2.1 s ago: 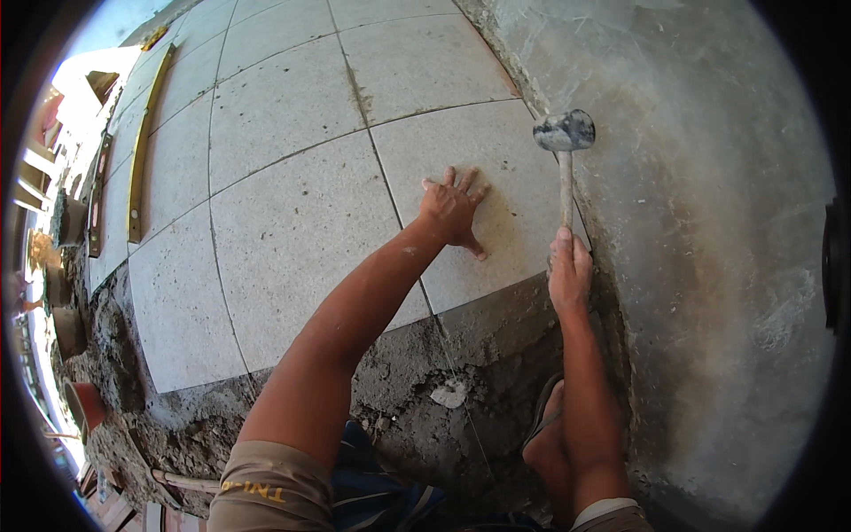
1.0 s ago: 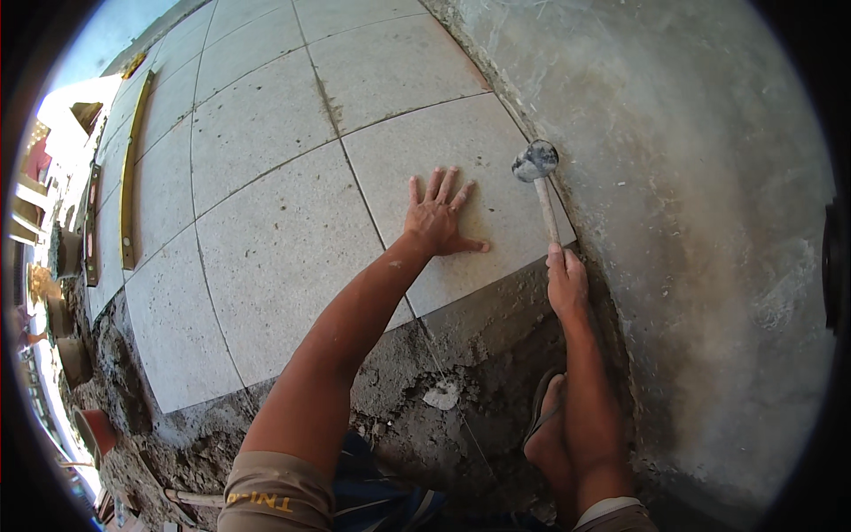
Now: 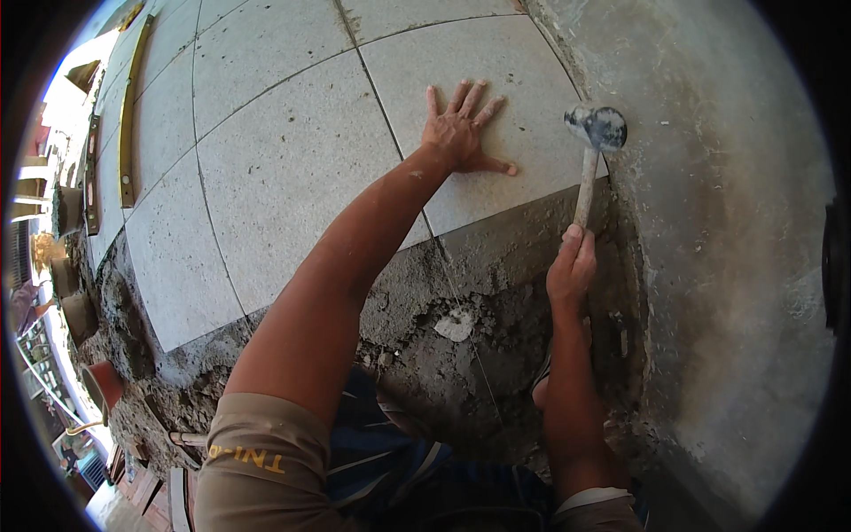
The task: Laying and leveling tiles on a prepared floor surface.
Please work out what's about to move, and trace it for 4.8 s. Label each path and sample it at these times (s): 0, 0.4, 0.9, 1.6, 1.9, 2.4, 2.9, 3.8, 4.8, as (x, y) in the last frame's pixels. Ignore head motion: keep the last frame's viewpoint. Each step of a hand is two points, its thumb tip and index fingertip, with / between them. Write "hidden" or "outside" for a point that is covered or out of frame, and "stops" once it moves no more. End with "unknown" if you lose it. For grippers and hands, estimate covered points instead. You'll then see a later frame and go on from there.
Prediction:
rubber mallet with wooden handle: (590, 162) (560, 183) (624, 181) (587, 193) (565, 177) (553, 190) (577, 193) (569, 165) (540, 110)
right hand: (575, 228)/(568, 234) (554, 245)/(555, 255) (586, 250)/(571, 255) (567, 248)/(549, 255) (562, 240)/(543, 253) (551, 243)/(534, 259) (562, 249)/(544, 265) (564, 226)/(549, 239) (547, 152)/(549, 172)

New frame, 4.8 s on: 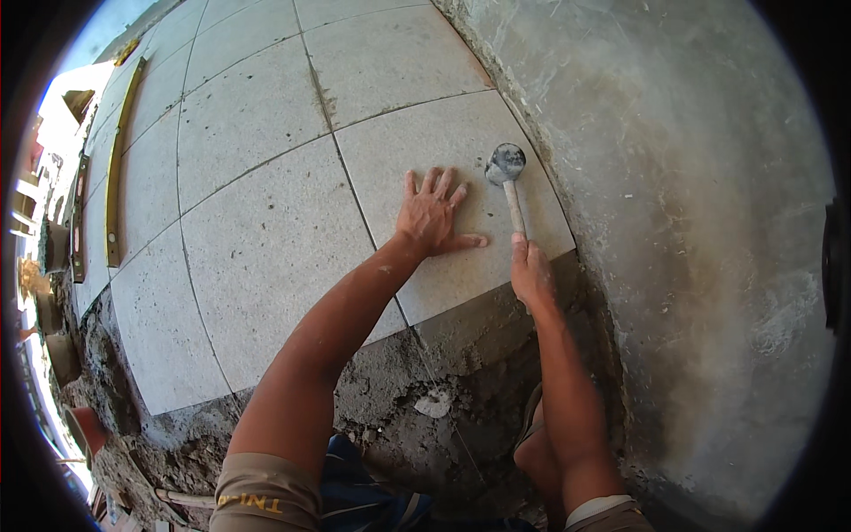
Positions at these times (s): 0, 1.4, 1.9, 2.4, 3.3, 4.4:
rubber mallet with wooden handle: (511, 192) (491, 140) (493, 146) (498, 145) (493, 145) (492, 136)
right hand: (518, 235)/(520, 251) (511, 183)/(514, 194) (509, 192)/(520, 193) (515, 187)/(524, 188) (502, 193)/(512, 202) (504, 182)/(512, 197)

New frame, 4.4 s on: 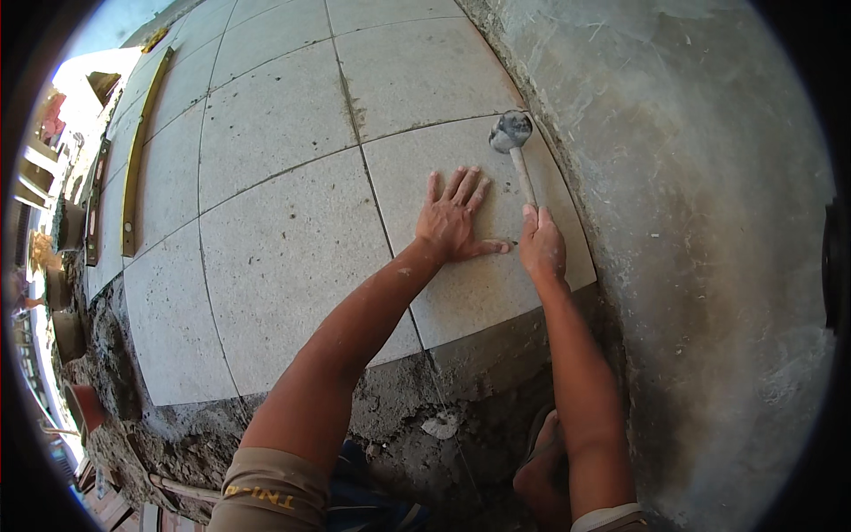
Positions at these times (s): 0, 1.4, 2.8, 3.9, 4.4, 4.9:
rubber mallet with wooden handle: (519, 160) (520, 173) (504, 173) stops
rectangular steel trowel: hidden hidden (599, 393) (523, 389) (574, 349) (575, 346)
right hand: (527, 206)/(534, 221) (529, 231)/(532, 244) (588, 409)/(601, 383) (540, 390)/(558, 371) (581, 347)/(596, 329) (586, 344)/(601, 330)

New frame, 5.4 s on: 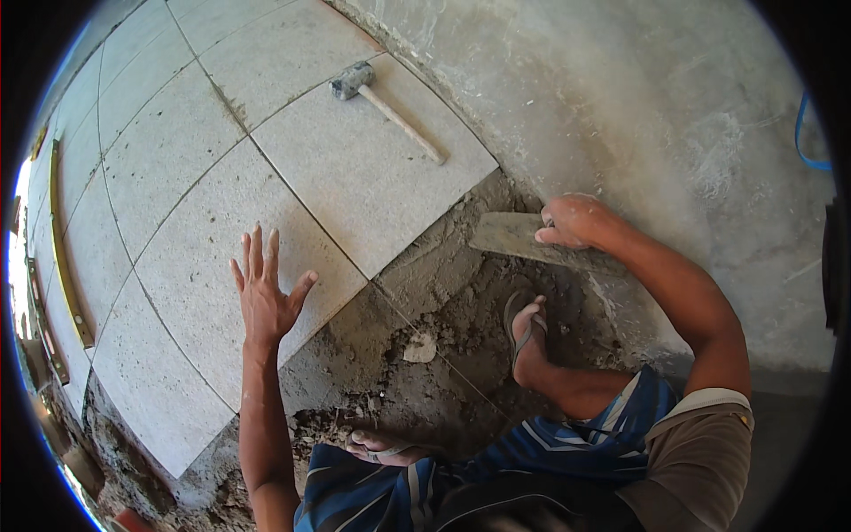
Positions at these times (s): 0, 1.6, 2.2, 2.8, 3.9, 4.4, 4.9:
rectangular steel trowel: (532, 238) (519, 223) (507, 255) (517, 284) (470, 228) (458, 206) (465, 222)
left hand: (315, 277)/(275, 232) (355, 256)/(322, 208) (328, 270)/(291, 225) (362, 258)/(336, 205) unknown
right hand: (543, 237)/(556, 225) (528, 209)/(538, 204) (513, 232)/(508, 249) (535, 277)/(524, 286) (492, 218)/(477, 227) (476, 197)/(462, 207) (489, 223)/(478, 243)

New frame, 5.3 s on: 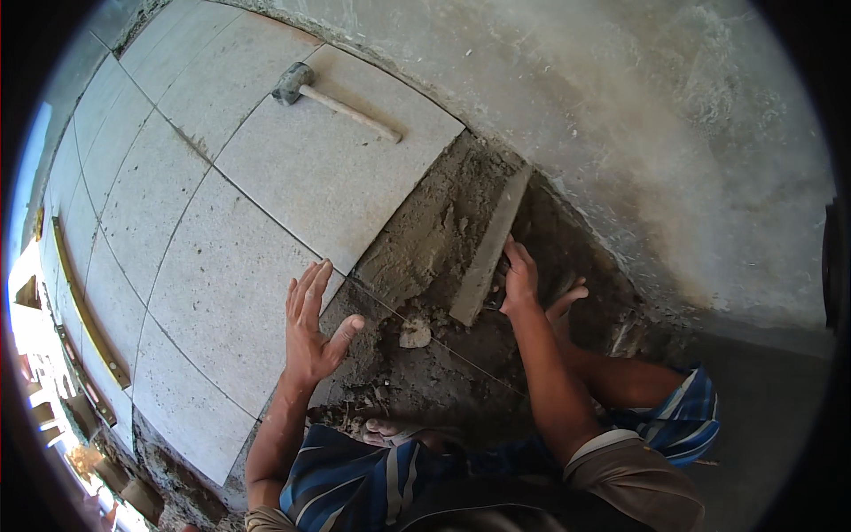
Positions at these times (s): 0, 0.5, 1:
rectangular steel trowel: (491, 246) (463, 200) (492, 246)
left hand: (364, 321)/(327, 266) (372, 308)/(329, 253) (345, 325)/(303, 277)
right hand: (506, 234)/(493, 245) (471, 184)/(452, 191) (506, 232)/(489, 230)

